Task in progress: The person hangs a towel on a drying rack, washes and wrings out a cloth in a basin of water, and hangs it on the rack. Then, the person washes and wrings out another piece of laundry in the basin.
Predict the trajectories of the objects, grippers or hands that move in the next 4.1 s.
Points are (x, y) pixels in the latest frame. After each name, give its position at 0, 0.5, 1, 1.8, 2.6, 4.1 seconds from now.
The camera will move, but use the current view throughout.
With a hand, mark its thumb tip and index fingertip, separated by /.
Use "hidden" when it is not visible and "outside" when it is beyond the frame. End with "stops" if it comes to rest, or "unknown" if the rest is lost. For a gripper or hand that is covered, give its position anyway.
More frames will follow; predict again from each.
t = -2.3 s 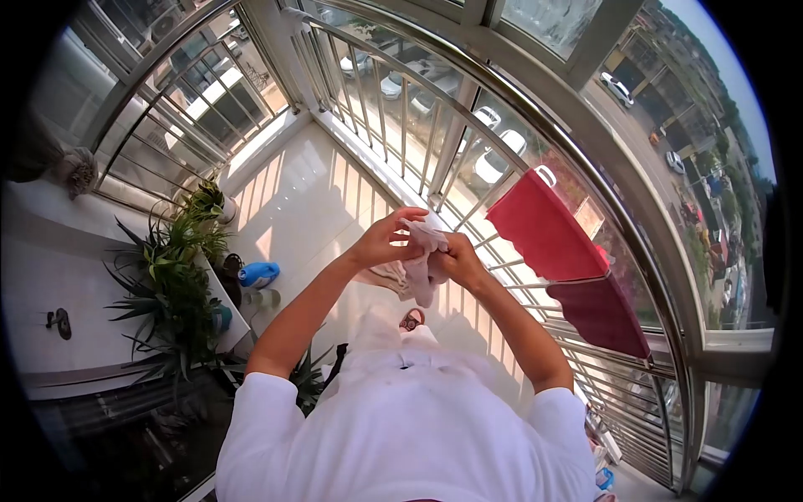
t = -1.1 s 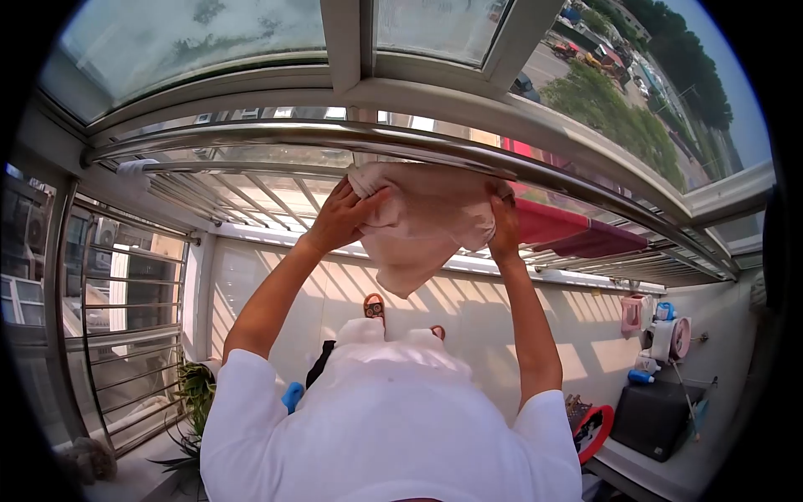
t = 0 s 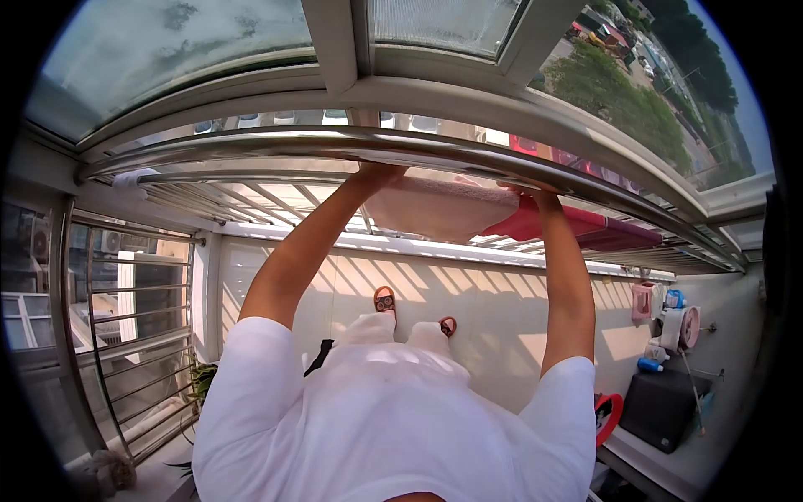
pale pink towel: (439, 207) (436, 205) (413, 212) (404, 203) (396, 199) hidden
left hand: (412, 159)/(407, 149) (376, 208)/(367, 197) (330, 156)/(332, 157) (323, 196)/(316, 189) (325, 218)/(322, 216) (667, 321)/(665, 321)
right hand: (503, 173)/(508, 164) (501, 222)/(504, 214) (510, 185)/(511, 178) (490, 212)/(492, 209) (521, 302)/(528, 285) (586, 411)/(584, 412)

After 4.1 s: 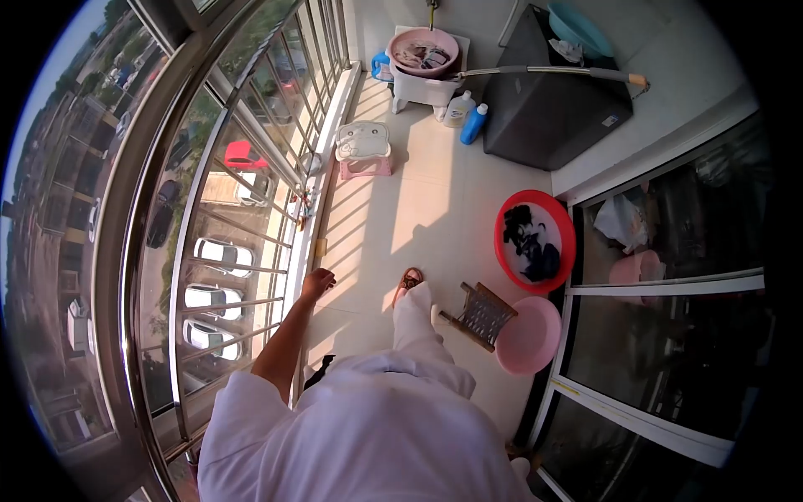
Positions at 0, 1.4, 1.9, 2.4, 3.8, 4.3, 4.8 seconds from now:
cream cloth with pink trim: (410, 56) (410, 56) (405, 42) (411, 15) (410, 36) (410, 42) (416, 27)
left hand: (332, 274)/(332, 276) (398, 79)/(399, 82) (418, 59)/(418, 62) (405, 22)/(415, 24) (397, 38)/(397, 46) (400, 40)/(399, 44) (410, 23)/(410, 27)
right hand: (452, 414)/(452, 418) (421, 52)/(419, 49) (410, 42)/(409, 42) (421, 15)/(416, 9) (412, 30)/(408, 31) (413, 40)/(416, 44) (430, 28)/(429, 30)

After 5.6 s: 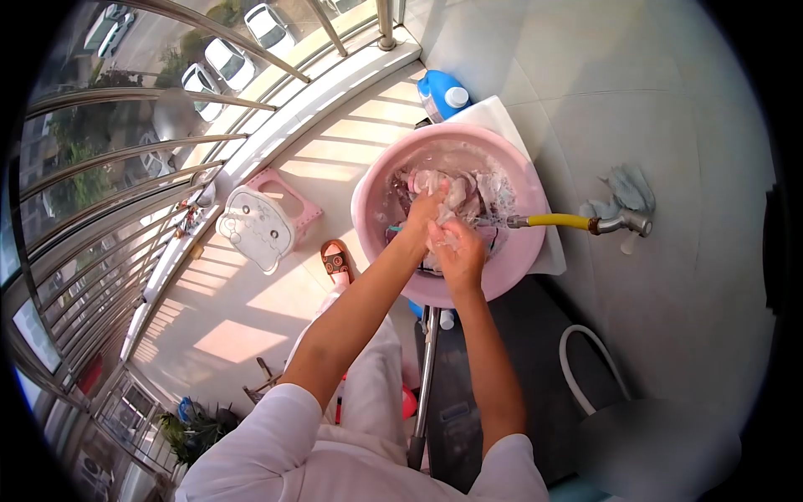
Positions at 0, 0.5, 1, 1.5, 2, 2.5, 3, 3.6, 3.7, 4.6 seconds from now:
cream cloth with pink trim: (447, 220) (451, 199) (427, 227) (434, 193) (475, 233) (433, 183) (451, 198) (455, 248) (470, 265) (467, 271)
left hand: (442, 180)/(452, 186) (467, 209)/(469, 204) (437, 161)/(442, 157) (411, 190)/(393, 171) (425, 219)/(425, 194) (424, 196)/(422, 187) (442, 181)/(441, 173) (424, 188)/(455, 193) (443, 199)/(463, 205) (487, 300)/(482, 267)
right hand: (436, 228)/(441, 224) (468, 202)/(471, 187) (430, 226)/(426, 215) (452, 206)/(464, 195) (514, 308)/(540, 286) (441, 212)/(451, 192) (479, 176)/(483, 181) (476, 293)/(484, 271) (506, 315)/(508, 290) (471, 228)/(471, 226)

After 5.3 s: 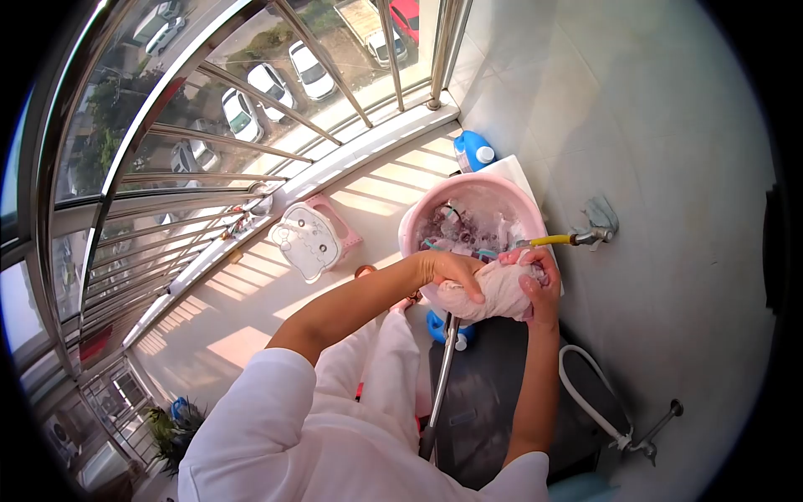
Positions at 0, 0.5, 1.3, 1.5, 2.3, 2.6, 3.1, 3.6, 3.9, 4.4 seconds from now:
cream cloth with pink trim: (493, 290) (517, 303) (521, 327) (521, 336) (438, 330) (215, 364) (154, 427) (134, 436) (127, 422) (126, 440)
left hand: (477, 302)/(501, 289) (519, 295)/(524, 276) (525, 391)/(532, 384) (522, 397)/(529, 390) (393, 365)/(374, 331) (211, 351)/(223, 337) (155, 432)/(143, 420) (146, 441)/(139, 439) (138, 428)/(137, 423) (122, 439)/(123, 435)
right hand: (521, 282)/(525, 260) (551, 293)/(540, 290) (507, 287)/(513, 294) (503, 297)/(513, 309) (496, 288)/(485, 277) (205, 372)/(198, 355) (153, 426)/(145, 415) (123, 431)/(122, 429) (109, 411)/(108, 411) (108, 418)/(106, 416)

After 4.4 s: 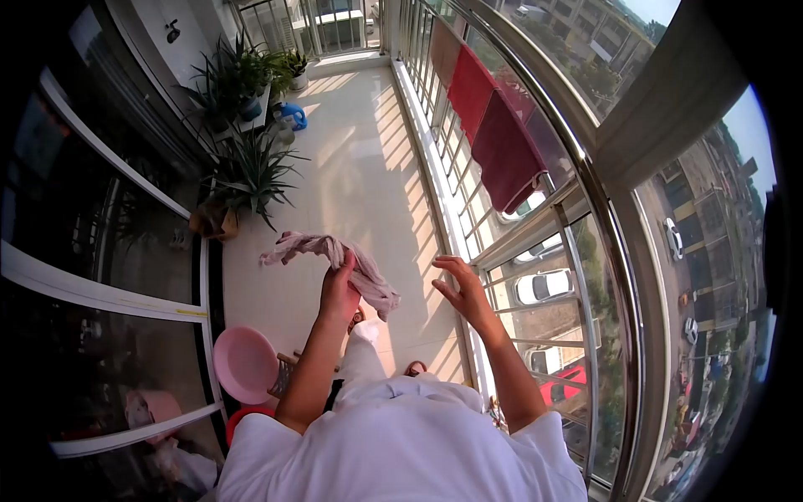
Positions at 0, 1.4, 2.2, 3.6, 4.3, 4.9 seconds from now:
cream cloth with pink trim: (339, 260) (333, 24) (322, 1) outside (311, 11) (317, 13)
left hand: (348, 253)/(353, 248) (333, 31)/(331, 26) (321, 6)/(319, 6) (308, 25)/(321, 27) (303, 30)/(311, 28) (311, 28)/(314, 28)
right hand: (435, 283)/(438, 264) (335, 23)/(336, 18) outside outside outside outside

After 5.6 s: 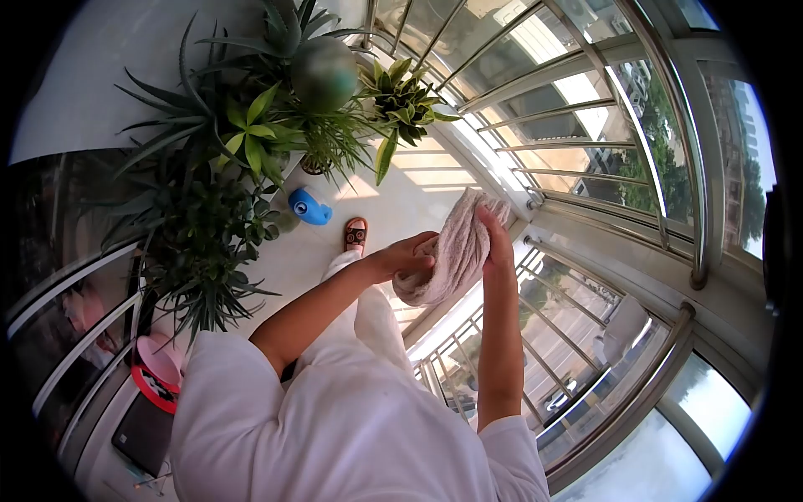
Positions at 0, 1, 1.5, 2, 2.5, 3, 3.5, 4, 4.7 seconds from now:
cream cloth with pink trim: (454, 251) (440, 188) (441, 188) (475, 168) (526, 133) (525, 138) (575, 166) (590, 202) (592, 229)
left hand: (435, 260)/(451, 245) (409, 213)/(402, 184) (361, 164)/(381, 148) (411, 187)/(389, 189) (491, 146)/(483, 126) (526, 156)/(542, 115) (613, 181)/(609, 111) (632, 231)/(635, 152) (572, 236)/(620, 192)
right hand: (479, 208)/(469, 203) (468, 155)/(464, 134) (524, 188)/(506, 173) (538, 161)/(540, 139) (562, 134)/(567, 123) (505, 189)/(519, 101) (533, 206)/(549, 141) (521, 269)/(546, 173) (560, 268)/(613, 172)

